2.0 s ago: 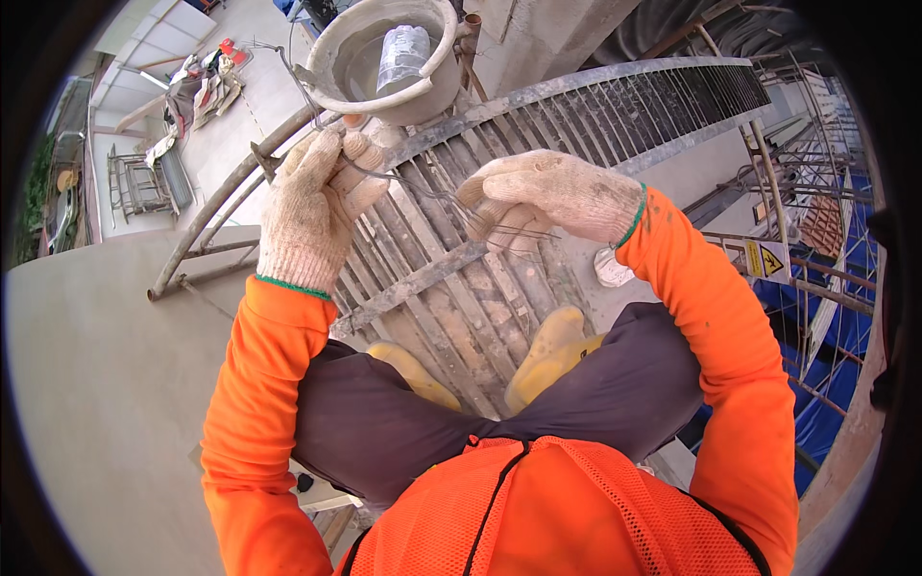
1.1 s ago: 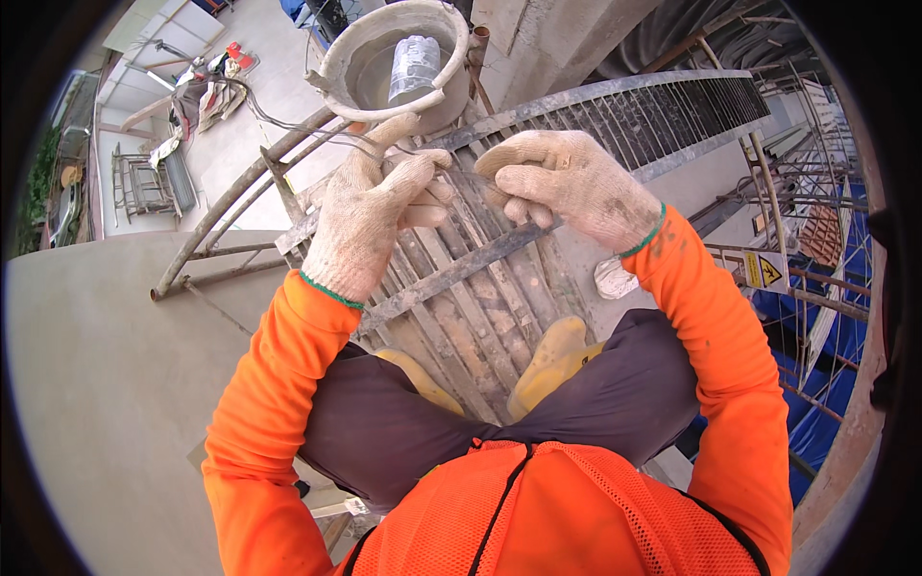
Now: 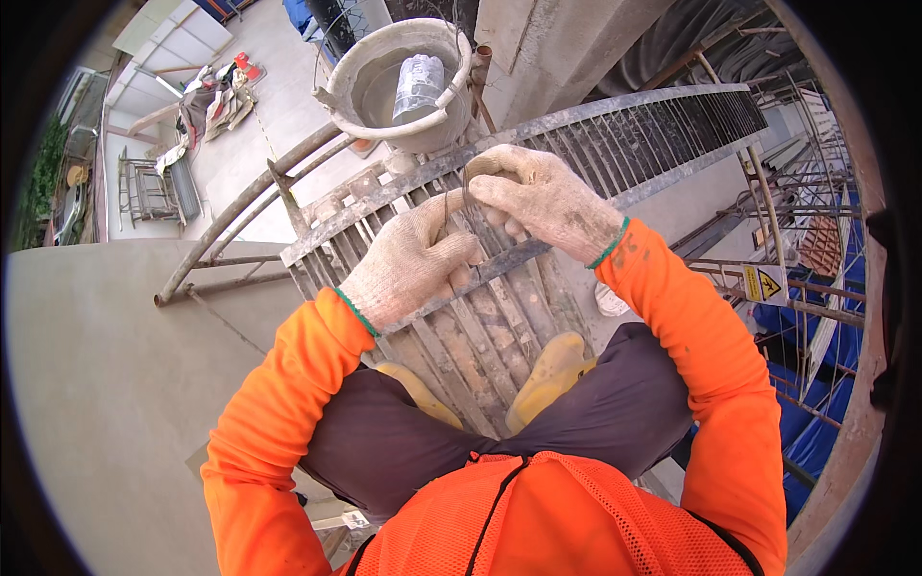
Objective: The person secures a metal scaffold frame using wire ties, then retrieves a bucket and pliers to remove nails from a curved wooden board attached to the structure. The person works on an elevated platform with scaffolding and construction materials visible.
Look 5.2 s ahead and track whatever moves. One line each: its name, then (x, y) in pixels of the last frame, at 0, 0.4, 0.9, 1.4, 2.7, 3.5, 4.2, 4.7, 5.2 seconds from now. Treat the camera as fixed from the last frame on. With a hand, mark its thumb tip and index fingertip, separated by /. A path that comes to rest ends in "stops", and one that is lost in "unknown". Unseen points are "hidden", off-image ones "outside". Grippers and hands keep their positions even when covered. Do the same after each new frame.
thin metal tie wire: (448, 202) (443, 201) (456, 193) (457, 185) (480, 153) (439, 157) (466, 155) (472, 177) (519, 180)
left hand: (471, 237)/(473, 201) (463, 229)/(477, 217) (442, 204)/(459, 213) (447, 202)/(455, 205) (469, 200)/(474, 214) (414, 173)/(436, 147) (350, 193)/(347, 207) (339, 237)/(321, 263) (407, 241)/(385, 262)
right hand: (478, 186)/(470, 190) (484, 179)/(477, 189) (492, 170)/(480, 173) (493, 197)/(476, 187) (501, 159)/(481, 142) (496, 172)/(488, 193) (583, 128)/(589, 143) (581, 138)/(600, 168) (607, 152)/(623, 180)

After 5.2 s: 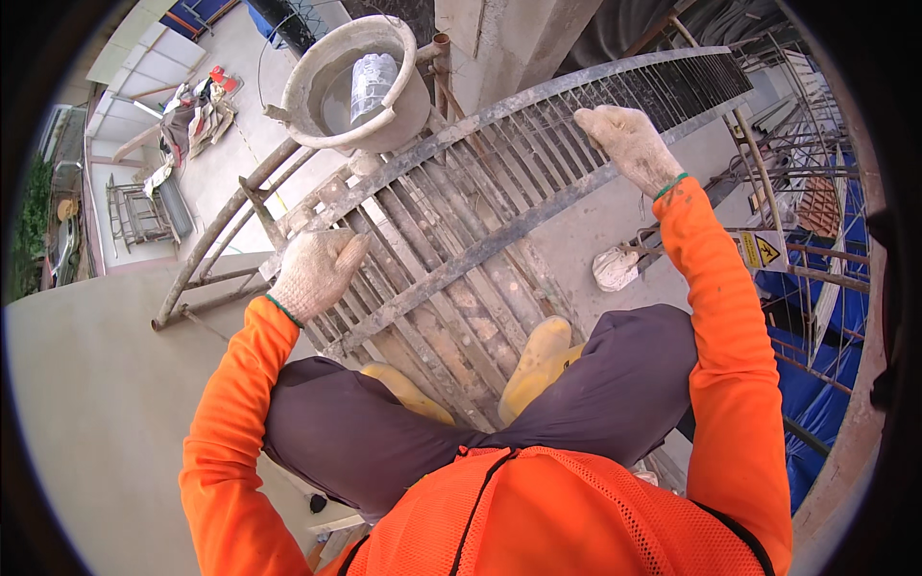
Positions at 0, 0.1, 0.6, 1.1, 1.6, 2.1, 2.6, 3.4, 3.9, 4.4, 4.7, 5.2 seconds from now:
thin metal tie wire: (473, 170) (492, 186) (612, 105) (575, 108) (473, 188) (169, 232) (253, 231) (337, 304) (313, 289) (310, 286) (313, 271) (314, 270)
thin metal tie wire: hidden (437, 220) (454, 173) (430, 152) hidden hidden hidden hidden hidden hidden hidden hidden
left hand: (366, 247)/(350, 270) (378, 237)/(359, 256) (438, 185)/(440, 197) (478, 172)/(429, 147) (399, 200)/(379, 197) (183, 276)/(196, 280) (263, 271)/(261, 254) (311, 277)/(324, 275) (302, 264)/(323, 278) (276, 270)/(295, 275) (286, 248)/(312, 243) (305, 247)/(316, 242)
right hand: (567, 128)/(589, 157) (557, 134)/(581, 161) (641, 107)/(631, 127) (620, 121)/(606, 129) (554, 168)/(555, 177) (508, 102)/(501, 82) (249, 206)/(243, 190) (357, 326)/(353, 307) (304, 306)/(306, 296) (300, 307)/(305, 297) (311, 272)/(310, 270) (304, 276)/(302, 279)

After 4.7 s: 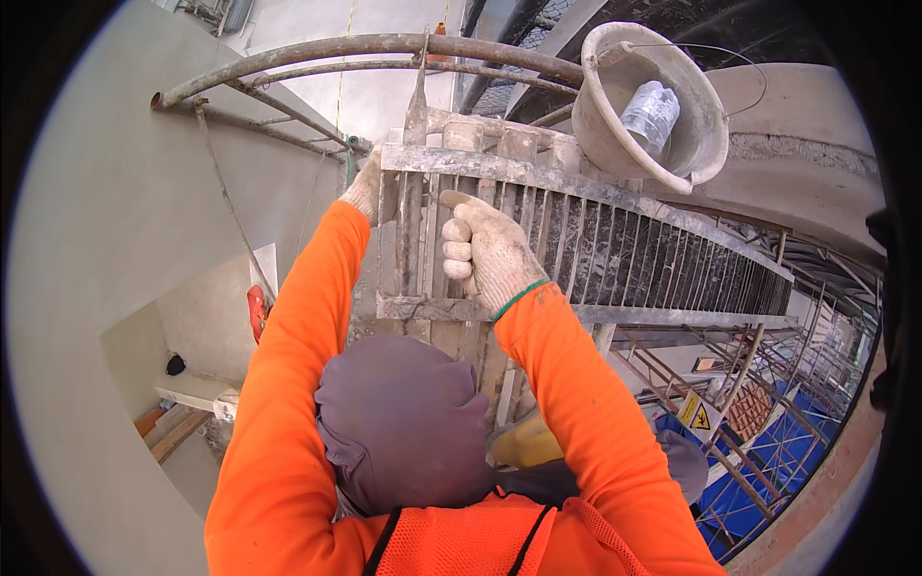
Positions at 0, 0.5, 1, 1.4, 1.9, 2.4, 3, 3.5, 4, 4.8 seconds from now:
thin metal tie wire: (425, 194) (411, 187) (388, 130) (415, 144) (405, 136) (416, 152) (393, 156) hidden hidden (395, 137)
left hand: (399, 138)/(424, 155) (398, 145)/(411, 150) (375, 114)/(381, 117) (418, 150)/(417, 141) (409, 146)/(402, 157) (413, 133)/(400, 134) (356, 119)/(354, 107) (365, 174)/(357, 162) (419, 184)/(408, 147) (411, 165)/(412, 157)
right hand: (460, 213)/(444, 201) (438, 204)/(421, 199) (419, 177)/(417, 167) (419, 162)/(421, 156) (413, 141)/(423, 144) (431, 172)/(430, 175) (415, 167)/(413, 154) (372, 150)/(375, 149) (411, 136)/(409, 122) (406, 140)/(399, 135)

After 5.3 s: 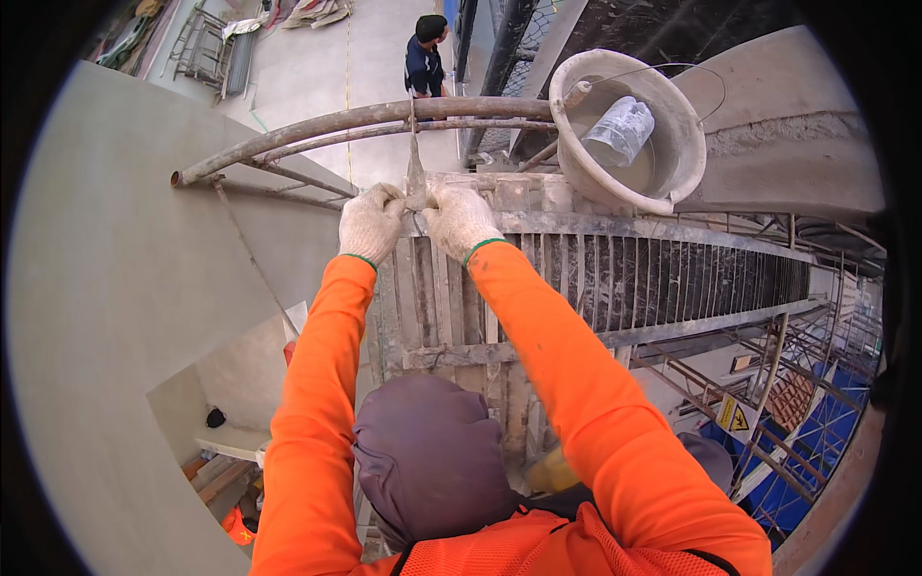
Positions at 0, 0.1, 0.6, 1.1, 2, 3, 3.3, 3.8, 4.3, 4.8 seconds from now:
thin metal tie wire: hidden hidden hidden hidden (600, 285) (670, 277) (651, 292) (637, 315) (642, 318) (635, 311)
left hand: (401, 201)/(398, 199) (410, 193)/(405, 192) (420, 223)/(393, 234) (385, 191)/(378, 192) (392, 213)/(392, 209) (726, 199)/(716, 194) (681, 126)/(697, 140) (655, 133)/(647, 134) (663, 120)/(657, 123) (650, 107)/(642, 104)
right hand: (426, 212)/(431, 208) (417, 221)/(424, 219) (425, 200)/(429, 178) (409, 223)/(415, 222) (598, 301)/(606, 292) (643, 335)/(638, 317) (624, 362)/(613, 344) (633, 413)/(635, 397) (638, 410)/(631, 405) (620, 434)/(614, 423)

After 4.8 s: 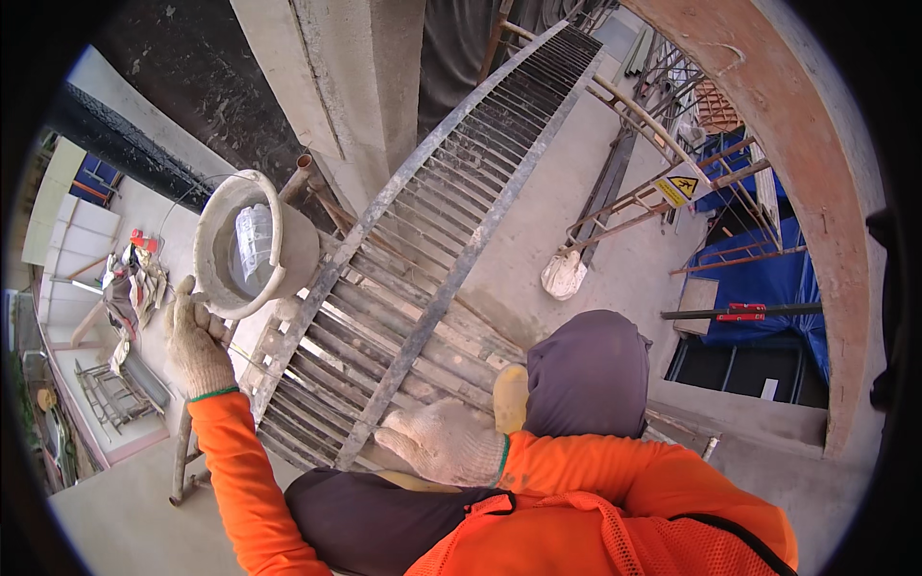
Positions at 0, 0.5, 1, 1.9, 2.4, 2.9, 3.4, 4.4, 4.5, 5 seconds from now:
thin metal tie wire: (285, 383) (283, 399) (300, 387) hidden hidden (492, 394) (520, 397) (509, 354) (504, 346) (481, 350)
left hand: (180, 292)/(191, 277) (133, 319)/(134, 300) (107, 285)/(108, 263) (399, 264)/(389, 263) (396, 346)/(399, 292) (403, 347)/(404, 294) (427, 340)/(416, 292) (425, 252)/(449, 285) (460, 232)/(481, 263) (484, 209)/(484, 232)
right hand: (384, 446)/(388, 435) (383, 448)/(371, 448) (409, 465)/(399, 441) (471, 411)/(468, 393) (484, 436)/(485, 410) (509, 469)/(515, 434) (531, 427)/(535, 405) (513, 400)/(514, 387) (525, 384)/(510, 378) (494, 391)/(483, 391)

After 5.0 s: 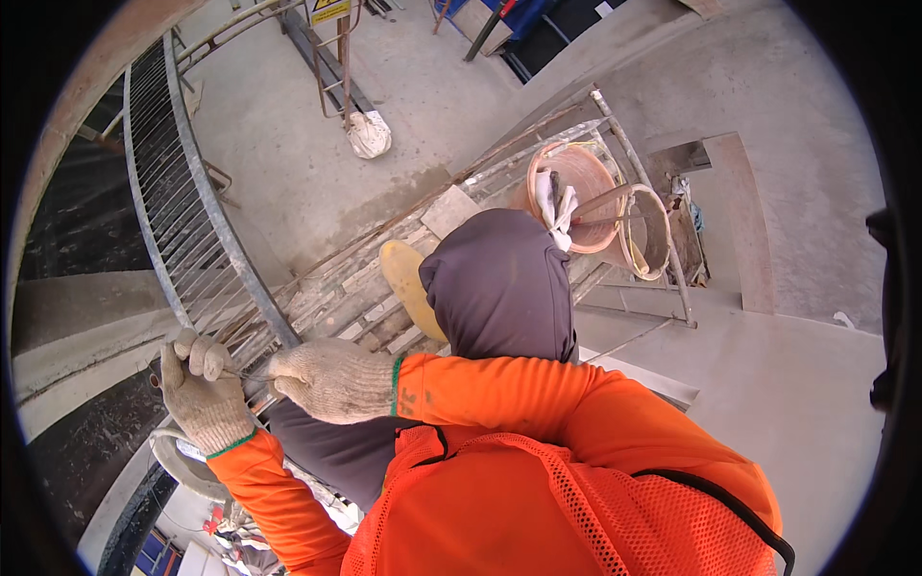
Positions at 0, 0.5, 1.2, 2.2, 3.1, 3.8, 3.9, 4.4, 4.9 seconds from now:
thin metal tie wire: (252, 377) (570, 151) hidden hidden hidden hidden hidden hidden hidden
orange bucket with tools: (572, 197) (572, 197) (559, 198) (564, 195) (200, 179) (163, 240) (163, 240) (167, 223) (140, 173)
left hand: (161, 343)/(175, 347) (246, 346)/(256, 337) (294, 383)/(299, 385) (296, 387)/(300, 386) (289, 389)/(291, 383) (282, 363)/(253, 367) (282, 359)/(235, 364) (292, 359)/(244, 360) unknown
right hand: (283, 382)/(291, 381) (575, 167)/(565, 169) (583, 170)/(586, 153) (606, 162)/(614, 171) (193, 140)/(202, 124) (216, 244)/(235, 201) (209, 263)/(235, 248) (211, 223)/(210, 226) (157, 176)/(163, 177)

